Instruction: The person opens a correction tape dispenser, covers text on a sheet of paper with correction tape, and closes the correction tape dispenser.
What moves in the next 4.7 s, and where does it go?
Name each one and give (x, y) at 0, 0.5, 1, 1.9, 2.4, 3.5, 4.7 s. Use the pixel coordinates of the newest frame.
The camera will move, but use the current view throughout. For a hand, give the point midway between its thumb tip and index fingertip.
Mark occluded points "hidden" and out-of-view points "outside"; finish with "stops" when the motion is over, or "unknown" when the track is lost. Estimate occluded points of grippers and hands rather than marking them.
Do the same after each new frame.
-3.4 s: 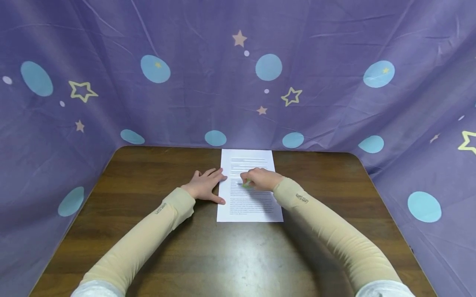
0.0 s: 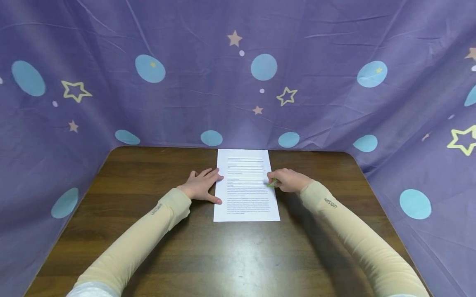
green correction tape dispenser: (274, 182) (270, 180) (260, 180) (242, 184) (237, 184) (235, 186) (240, 187)
right hand: (269, 184) (265, 181) (254, 181) (237, 185) (231, 186) (231, 188) (235, 188)

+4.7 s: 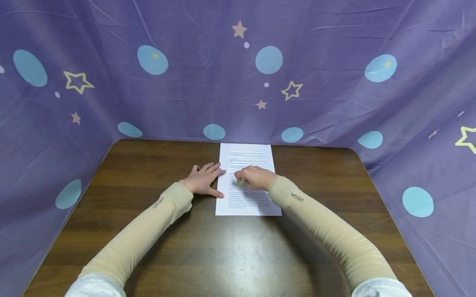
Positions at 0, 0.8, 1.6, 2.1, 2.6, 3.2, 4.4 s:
green correction tape dispenser: (242, 181) (245, 182) (251, 182) (257, 182) (262, 182) (270, 182) (273, 180)
right hand: (238, 183) (242, 183) (249, 183) (254, 183) (260, 183) (266, 183) (268, 181)

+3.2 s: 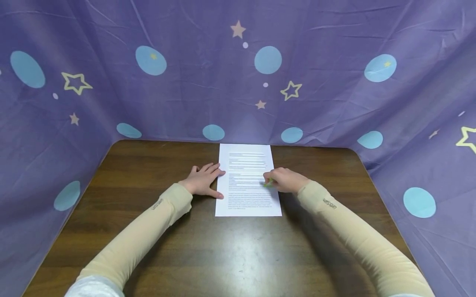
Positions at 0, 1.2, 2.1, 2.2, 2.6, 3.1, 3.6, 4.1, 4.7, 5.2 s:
green correction tape dispenser: (269, 182) (272, 180) (256, 178) (253, 180) (240, 182) (233, 183) (231, 184) (234, 184) (235, 184) (231, 185)
right hand: (266, 183) (268, 181) (252, 180) (248, 181) (236, 184) (227, 186) stops

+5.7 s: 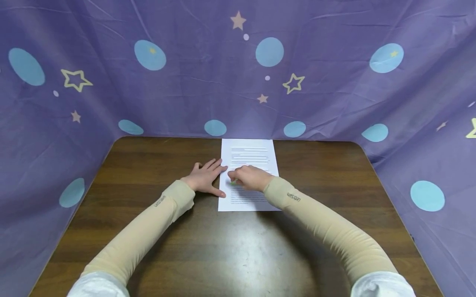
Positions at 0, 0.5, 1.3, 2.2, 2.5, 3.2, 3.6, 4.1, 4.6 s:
green correction tape dispenser: (234, 181) (237, 180) (245, 181) (257, 181) (261, 180) (271, 180) stops
right hand: (229, 183) (232, 182) (241, 183) (254, 182) (258, 182) (268, 181) (273, 181) (274, 182) (269, 181)

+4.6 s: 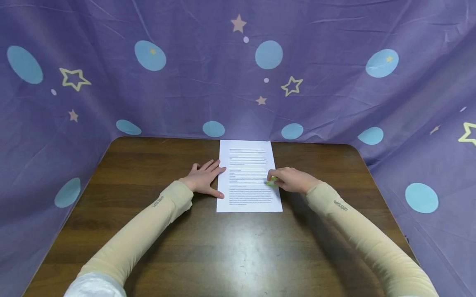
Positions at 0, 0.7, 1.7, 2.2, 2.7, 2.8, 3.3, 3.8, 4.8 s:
green correction tape dispenser: (272, 181) (246, 181) (233, 182) (230, 183) (233, 183) (233, 183) (239, 184) (247, 184) (252, 184)
right hand: (267, 182) (241, 183) (228, 185) (228, 185) (230, 185) (231, 185) (236, 185) (244, 185) (246, 185)

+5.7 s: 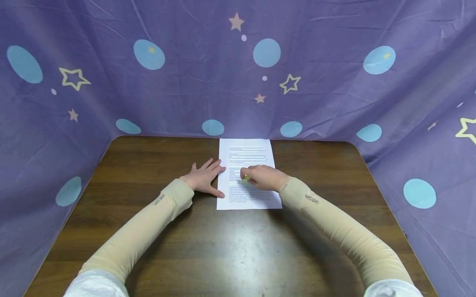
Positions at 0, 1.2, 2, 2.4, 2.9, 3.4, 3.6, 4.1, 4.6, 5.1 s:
green correction tape dispenser: (245, 179) (232, 184) (233, 185) (236, 185) (240, 185) (242, 183) (244, 180) (250, 178) (254, 180) (257, 182)
right hand: (241, 180) (228, 185) (230, 187) (233, 187) (237, 187) (237, 184) (239, 181) (245, 180) (250, 182) (253, 184)

